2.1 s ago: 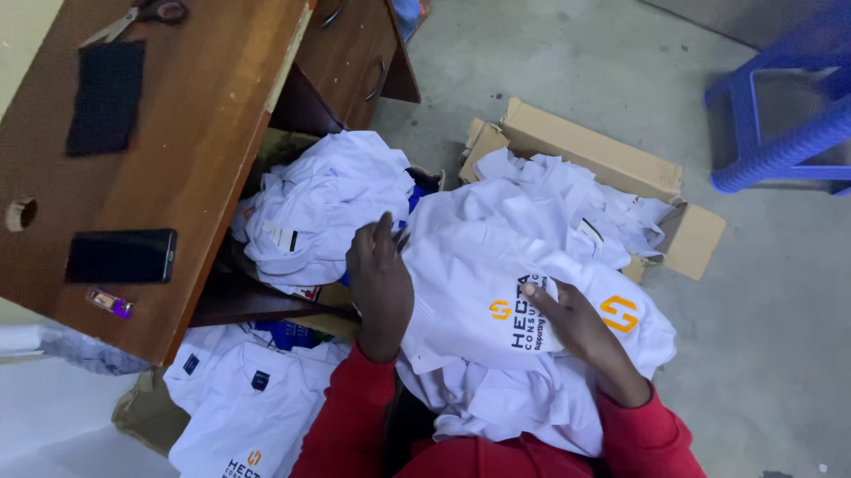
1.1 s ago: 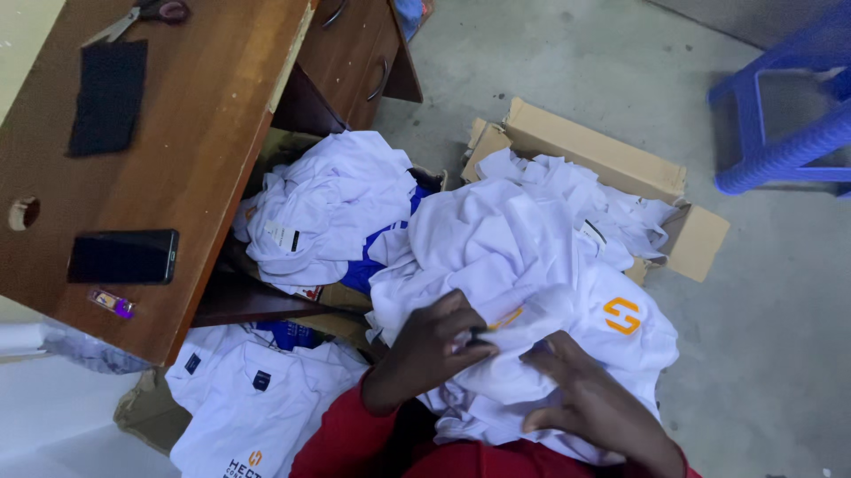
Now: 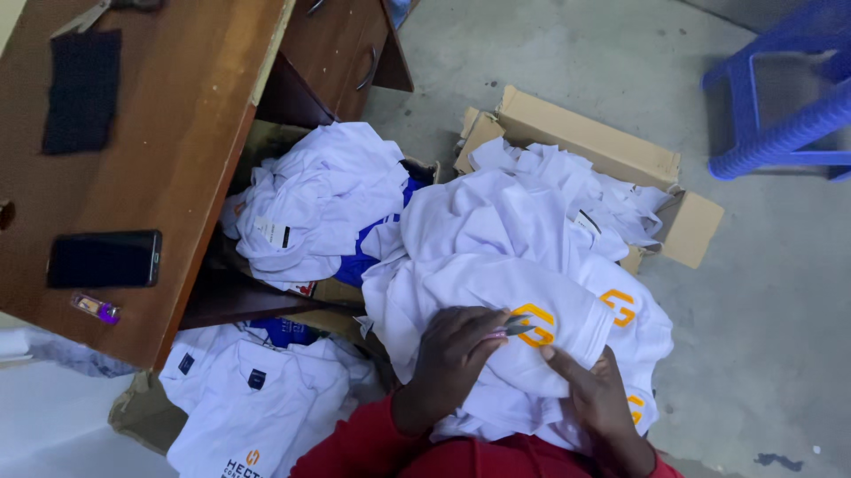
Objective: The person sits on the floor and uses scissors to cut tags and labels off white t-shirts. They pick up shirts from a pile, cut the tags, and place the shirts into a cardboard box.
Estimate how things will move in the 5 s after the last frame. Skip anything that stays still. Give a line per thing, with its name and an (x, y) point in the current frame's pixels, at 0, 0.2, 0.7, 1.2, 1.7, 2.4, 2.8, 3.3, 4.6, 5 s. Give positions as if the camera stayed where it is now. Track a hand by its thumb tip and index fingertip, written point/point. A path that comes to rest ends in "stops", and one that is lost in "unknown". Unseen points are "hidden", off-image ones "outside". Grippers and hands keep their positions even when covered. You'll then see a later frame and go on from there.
white polo shirt with orange logo: (492, 299) (495, 298) (493, 301) (495, 299) (503, 294) (488, 276) (471, 282) hidden hidden hidden
white polo shirt with logo and hang tag: (311, 212) (311, 212) (311, 212) (311, 212) (311, 212) (311, 212) (308, 214) (427, 291) (492, 291) (453, 302)
pink thread snips: (505, 329) (509, 330) (510, 333) (514, 321) (482, 300) (435, 272) (279, 249) hidden hidden hidden
left hand: (508, 344)/(508, 320) (505, 340)/(510, 322) (503, 339)/(516, 330) (512, 332)/(519, 317) (492, 314)/(492, 289) (428, 264)/(441, 252) (291, 249)/(287, 253) (512, 388)/(504, 378) (444, 389)/(460, 389) (340, 249)/(342, 237)
right hand: (545, 356)/(538, 329) (541, 359)/(541, 319) (535, 367)/(538, 336) (539, 358)/(543, 337) (555, 356)/(564, 323) (513, 333)/(530, 279) (515, 323)/(522, 281) (503, 323)/(515, 296) (605, 291)/(593, 269) (516, 369)/(515, 340)

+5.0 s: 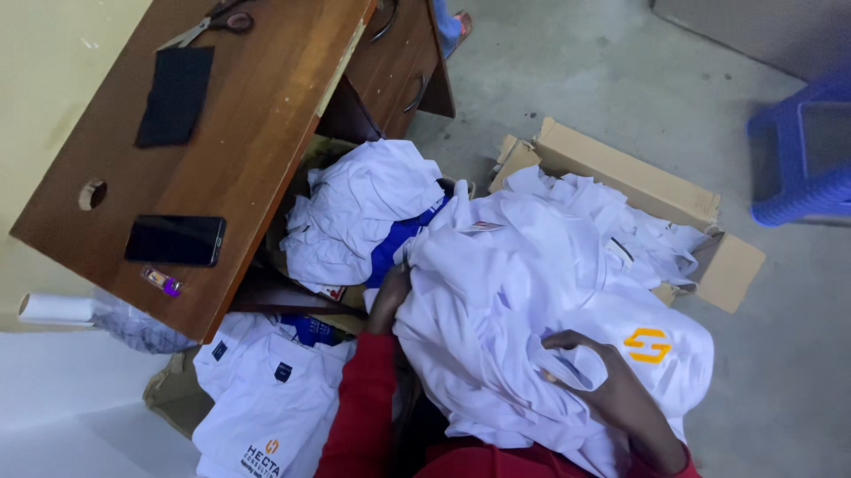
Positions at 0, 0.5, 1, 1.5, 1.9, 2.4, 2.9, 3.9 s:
white polo shirt with logo and hang tag: (485, 312) (490, 271) (561, 300) (553, 304) (537, 310) (552, 314) (543, 316) (543, 316)
pink thread snips: hidden hidden hidden hidden hidden (438, 272) (527, 340) (517, 325)
left hand: (384, 251)/(385, 241) (517, 316)/(528, 320) (453, 306)/(462, 274) (516, 354)/(526, 338) (478, 331)/(482, 315) (461, 278)/(447, 252) (522, 354)/(527, 335) (509, 339)/(520, 323)
right hand: (544, 381)/(545, 353) (616, 369)/(561, 328) (686, 361)/(695, 355) (692, 317)/(713, 304) (519, 297)/(536, 314) (566, 317)/(597, 351) (592, 301)/(570, 311) (539, 313)/(558, 323)

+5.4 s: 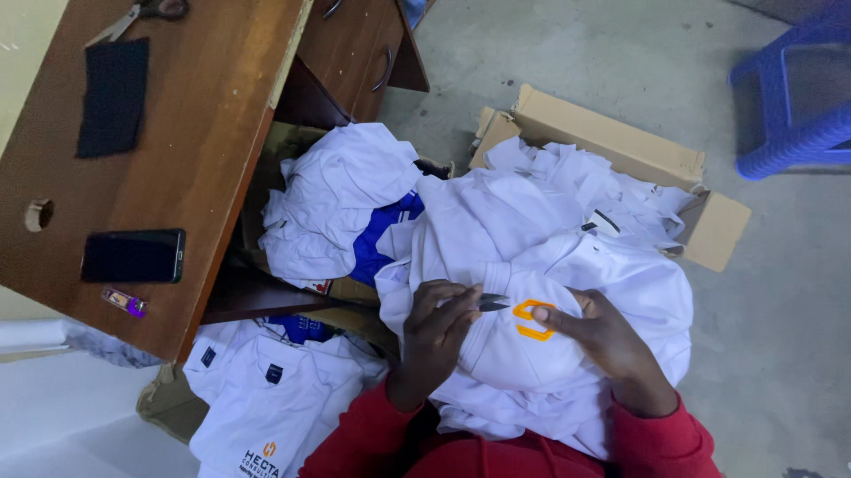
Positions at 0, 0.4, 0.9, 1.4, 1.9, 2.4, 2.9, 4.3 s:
white polo shirt with logo and hang tag: (532, 305) (537, 307) (536, 308) (536, 307) (530, 301) (527, 297) (543, 286) (516, 297)
pink thread snips: (484, 303) (502, 318) (508, 318) (449, 289) (444, 301) (468, 305) (473, 302) (431, 281)
left hand: (479, 316)/(482, 298) (491, 325)/(500, 314) (497, 328)/(508, 312) (441, 305)/(462, 295) (452, 305)/(453, 265) (495, 308)/(506, 303) (502, 305)/(507, 299) (469, 292)/(470, 287)
right hand: (536, 320)/(529, 327) (537, 321)/(529, 328) (536, 322)/(524, 320) (543, 309)/(546, 331) (581, 295)/(569, 273) (522, 354)/(522, 310) (539, 309)/(528, 292) (541, 388)/(537, 345)

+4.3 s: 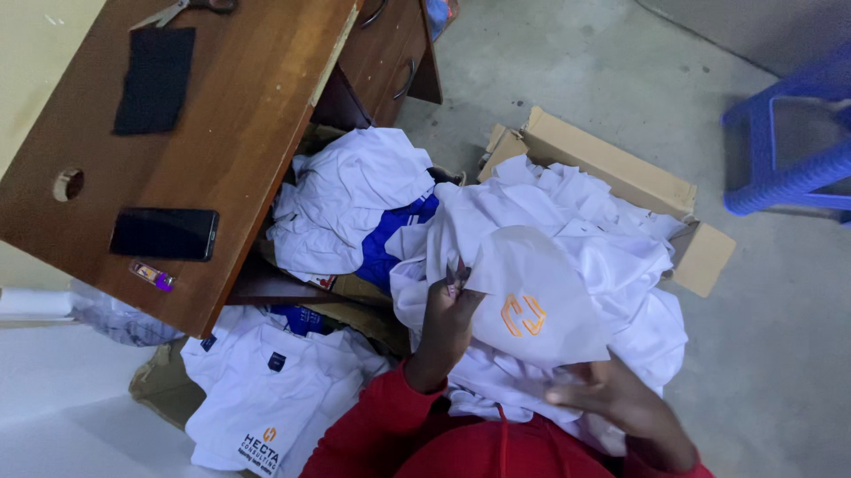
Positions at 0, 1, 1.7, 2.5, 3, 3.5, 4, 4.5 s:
pink thread snips: (455, 279) hidden (505, 294) (523, 296) hidden hidden hidden (244, 201)
left hand: (491, 291)/(490, 287) (531, 358)/(493, 370) (537, 295)/(527, 300) (546, 311)/(539, 306) (554, 383)/(562, 384) (533, 356)/(555, 346) (462, 295)/(466, 269) (254, 217)/(235, 201)
right hand: (551, 383)/(547, 345) (528, 322)/(537, 311) (551, 309)/(545, 304) (626, 331)/(615, 304) (575, 336)/(541, 331) (570, 329)/(564, 349) (577, 342)/(579, 338) (558, 345)/(565, 338)

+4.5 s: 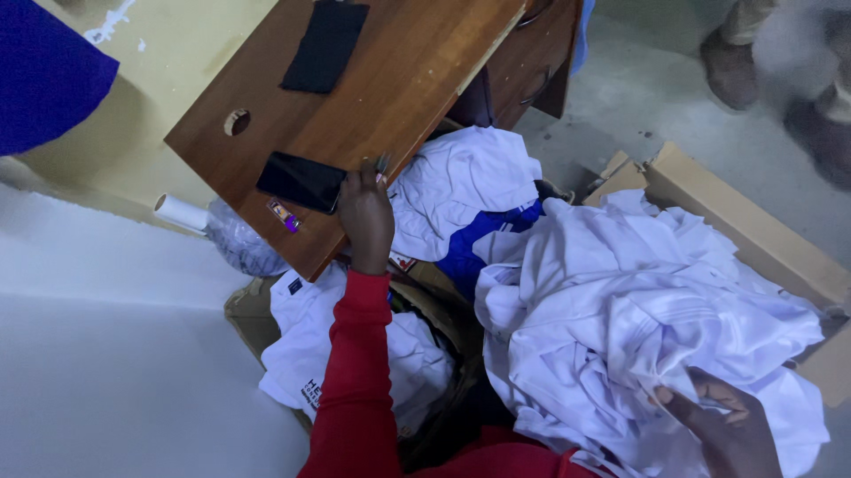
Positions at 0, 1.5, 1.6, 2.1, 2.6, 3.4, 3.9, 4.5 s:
white polo shirt with logo and hang tag: (638, 332) (643, 321) (639, 331) (663, 353) (672, 379) (663, 364) (659, 343) (641, 329)
large dark-handled scissors: hidden (477, 106) (523, 159) (798, 377) (761, 358) (576, 250) (686, 370) (653, 360)
left hand: (382, 187)/(371, 168) (468, 195)/(467, 183) (481, 249)/(487, 226) (626, 399)/(625, 386) (618, 340)/(631, 321) (565, 310)/(559, 285) (630, 420)/(635, 380) (599, 405)/(592, 394)
right hand: (659, 401)/(667, 396) (661, 367)/(655, 366) (723, 369)/(703, 365) (745, 375)/(669, 323) (701, 357)/(666, 318) (704, 369)/(692, 358) (645, 422)/(671, 356) outside/(651, 453)

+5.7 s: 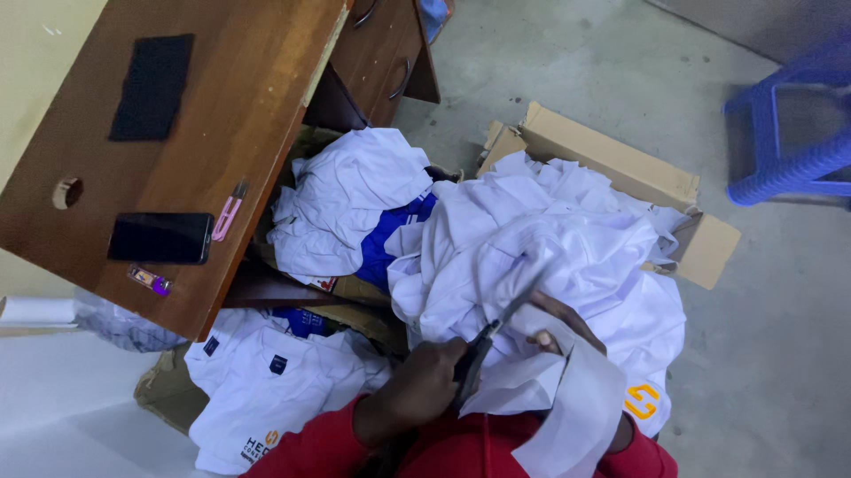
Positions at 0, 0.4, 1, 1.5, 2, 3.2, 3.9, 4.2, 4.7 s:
white polo shirt with logo and hang tag: hidden (520, 297) (520, 296) (525, 300) (527, 294) (523, 294) (511, 288) stops
large dark-handled scissors: (492, 328) (470, 301) (461, 304) (493, 321) (487, 318) (477, 275) (476, 345) (467, 351) (482, 328)
left hand: (476, 383)/(463, 373) (472, 366)/(474, 350) (468, 369)/(465, 351) (495, 378)/(493, 360) (490, 378)/(490, 360) (492, 334)/(471, 323) (457, 404)/(449, 400) (452, 411)/(445, 393) (474, 392)/(461, 373)

